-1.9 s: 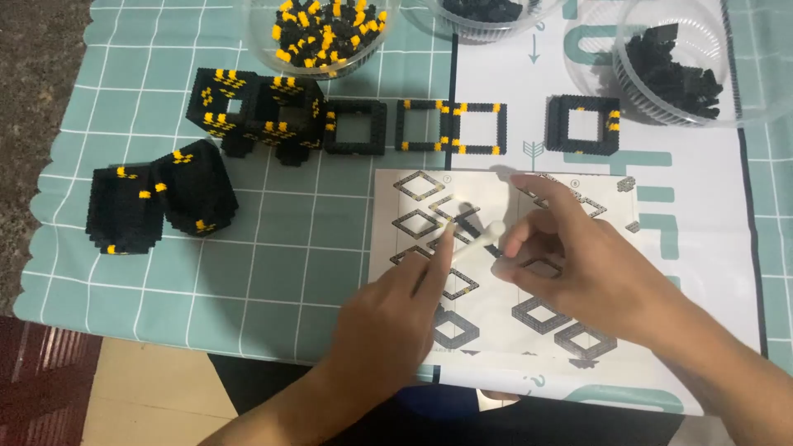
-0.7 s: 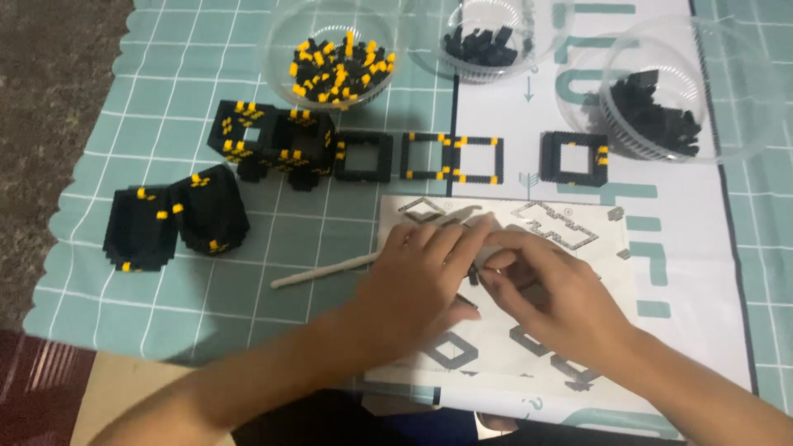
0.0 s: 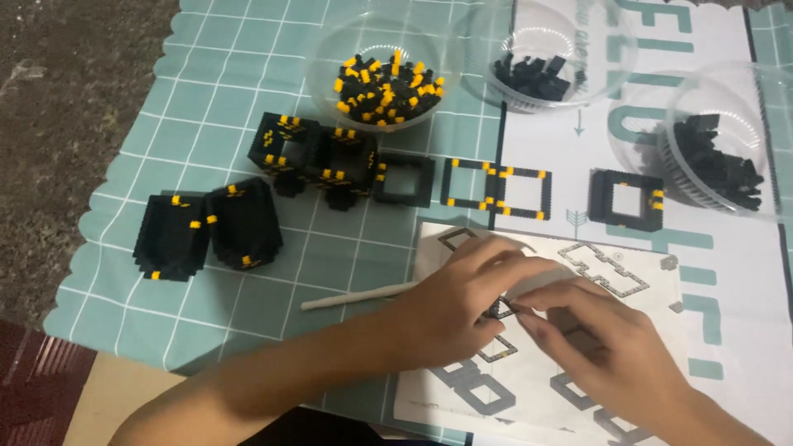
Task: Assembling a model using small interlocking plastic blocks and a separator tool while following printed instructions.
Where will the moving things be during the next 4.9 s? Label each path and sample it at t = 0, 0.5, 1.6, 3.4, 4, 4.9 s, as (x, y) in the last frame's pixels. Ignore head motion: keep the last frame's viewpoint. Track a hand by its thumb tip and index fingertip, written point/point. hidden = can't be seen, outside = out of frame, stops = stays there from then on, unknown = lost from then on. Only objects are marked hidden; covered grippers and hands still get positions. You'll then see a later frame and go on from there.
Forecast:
long black block strip: (494, 307) (499, 296) (471, 233) (358, 125) (466, 252) (504, 288)
left hand: (488, 313)/(552, 270) (497, 313)/(539, 283) (493, 214)/(492, 201) (358, 94)/(362, 78) (496, 230)/(508, 211) (514, 270)/(518, 253)
right hand: (533, 326)/(522, 311) (540, 319)/(529, 301) (579, 292)/(576, 264) unknown

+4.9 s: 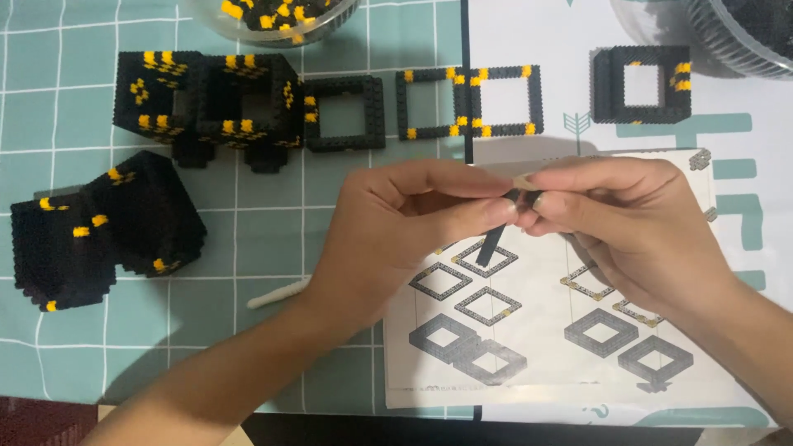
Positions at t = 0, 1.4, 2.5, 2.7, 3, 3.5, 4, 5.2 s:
small white plastic hammer tool: (297, 289) (297, 289) (297, 289) (297, 289) (297, 289) (297, 289) (361, 251) (474, 236)
long black block strip: (493, 239) (508, 245) (508, 247) (508, 247) (509, 249) (505, 245) (495, 248) (507, 235)
left hand: (503, 212)/(507, 186) (517, 218)/(512, 185) (513, 220)/(507, 202) (513, 219)/(509, 202) (514, 220)/(507, 203) (430, 161)/(439, 143) (362, 265)/(340, 264) (445, 231)/(482, 225)
right hand: (549, 205)/(537, 180) (548, 210)/(543, 177) (544, 214)/(539, 179) (545, 214)/(539, 180) (544, 216)/(539, 182) (518, 223)/(503, 207) (500, 275)/(491, 189) (523, 248)/(517, 217)

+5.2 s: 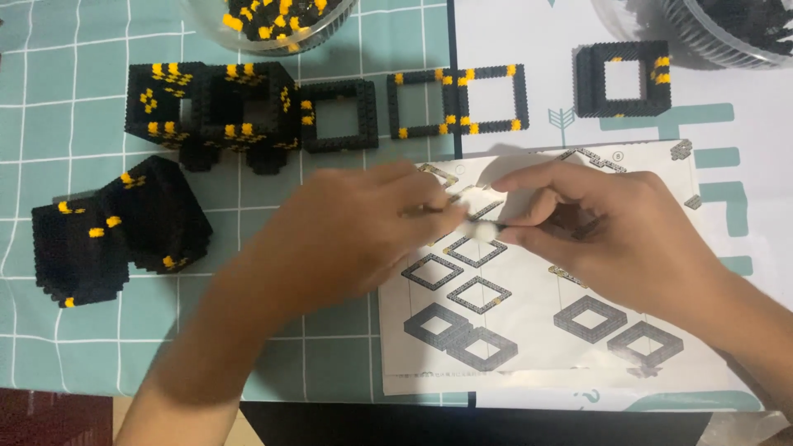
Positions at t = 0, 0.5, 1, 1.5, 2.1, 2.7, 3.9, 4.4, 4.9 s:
small white plastic hammer tool: (456, 224) (472, 218) (462, 221) (452, 187) (333, 227) (301, 221) stops
long black block strip: (493, 225) (481, 222) (490, 227) (488, 225) (515, 218) (504, 232) (489, 250) (422, 179) (457, 248)
tiny black block: hidden hidden hidden hidden (513, 186) (513, 202) (499, 224) hidden hidden
left hand: (432, 222)/(466, 214) (434, 215)/(470, 201) (436, 205)/(463, 202) (427, 185)/(442, 176) (335, 242)/(338, 210) (463, 210)/(476, 172) (495, 228)/(505, 218) (406, 148)/(400, 105) (471, 228)/(481, 207)
right hand: (508, 237)/(502, 208) (507, 241)/(498, 197) (507, 240)/(498, 203) (510, 241)/(496, 198) (528, 225)/(502, 200) (515, 236)/(492, 206) (506, 244)/(486, 230) (545, 165)/(526, 166) (541, 170)/(519, 173)

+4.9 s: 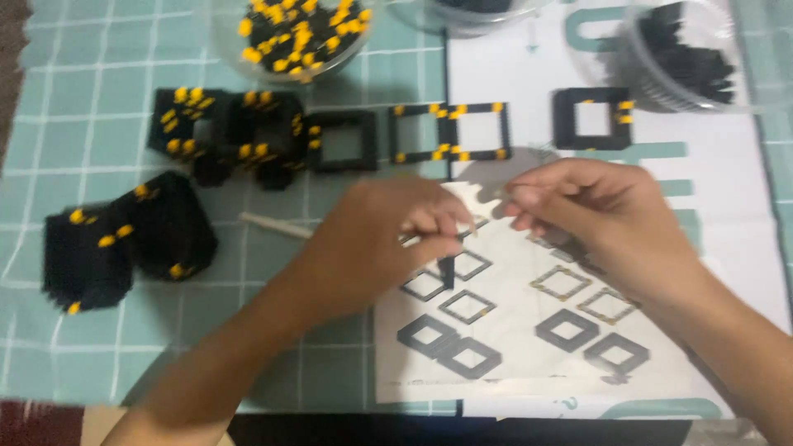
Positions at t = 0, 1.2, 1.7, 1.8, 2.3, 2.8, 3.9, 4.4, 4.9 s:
long black block strip: (447, 264) hidden (465, 281) stops
short black block piece: hidden hidden hidden (736, 46) (480, 237) (480, 244) (476, 252) stops
right hand: (520, 195)/(503, 197) (746, 40)/(712, 30) (775, 56)/(726, 18) (714, 64)/(713, 38) (492, 252)/(462, 238) (491, 259)/(477, 228) (492, 259)/(487, 233) (492, 263)/(492, 222) (494, 259)/(487, 208)

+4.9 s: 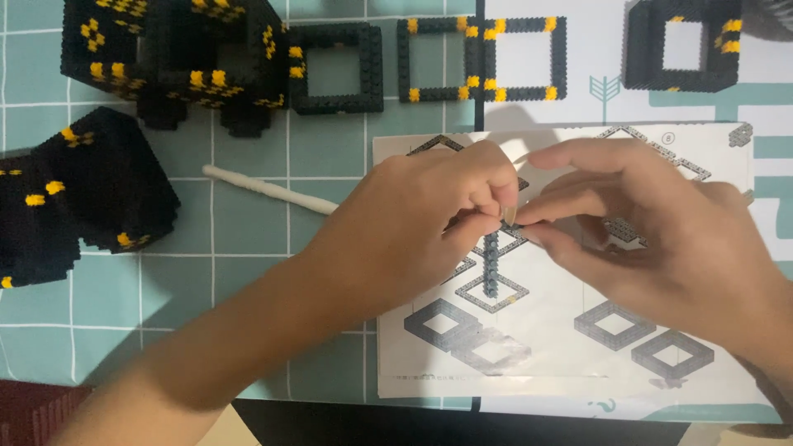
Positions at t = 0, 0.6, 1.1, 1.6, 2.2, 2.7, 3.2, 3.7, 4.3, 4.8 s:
small white plastic hammer tool: (297, 198) (307, 205) (446, 204) (467, 232) (473, 228) (534, 230) (533, 234) (327, 198) (296, 187) (296, 187)
long black block strip: (491, 260) (496, 243) (475, 232) (483, 240) (484, 240) (488, 230) (492, 220) (496, 211) (532, 256) (513, 258)
short black block piece: (512, 225) (520, 206) (507, 241) hidden hidden hidden hidden (523, 236) (532, 208) (541, 211)
left hand: (491, 209)/(496, 215) (313, 227)/(328, 209) (433, 200)/(465, 209) (422, 226)/(468, 231) (428, 218)/(479, 228) (489, 223)/(551, 228) (464, 223)/(567, 235) (321, 212)/(343, 193) (511, 313)/(507, 223) (549, 315)/(552, 200)
right hand: (542, 233)/(541, 164) (547, 213)/(527, 184) (546, 255)/(531, 230) (545, 250)/(543, 238) (551, 246)/(538, 228) (594, 237)/(553, 185) (593, 244)/(549, 196) (550, 261)/(550, 228) (566, 222)/(551, 190) (566, 232)/(553, 193)

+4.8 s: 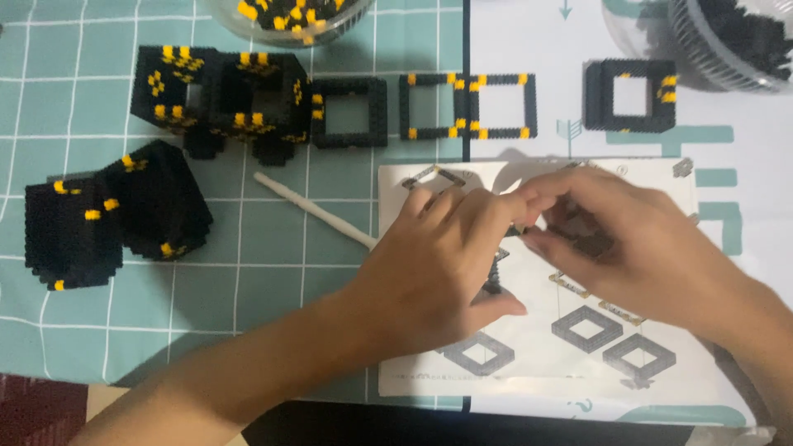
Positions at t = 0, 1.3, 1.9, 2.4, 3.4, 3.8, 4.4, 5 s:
long black block strip: (494, 270) (475, 254) (475, 254) (475, 254) (475, 254) (474, 248) (471, 237) (460, 264)
short black block piece: (517, 230) (500, 228) (500, 228) (500, 228) (500, 228) (493, 231) (483, 235) (482, 231)
tiny black block: hidden hidden hidden (528, 150) (537, 179) (526, 205) (508, 229) (509, 229)
left hand: (524, 318)/(518, 217) (428, 63)/(426, 22) (379, 29)/outside (453, 129)/(453, 100) (427, 156)/(444, 142) (487, 255)/(502, 234) (474, 232)/(492, 218) (484, 229)/(496, 217)
right hand: (536, 247)/(523, 214) outside outside (546, 173)/(527, 140) (546, 196)/(545, 180) (539, 217)/(530, 203) (516, 243)/(511, 208) (520, 235)/(511, 216)

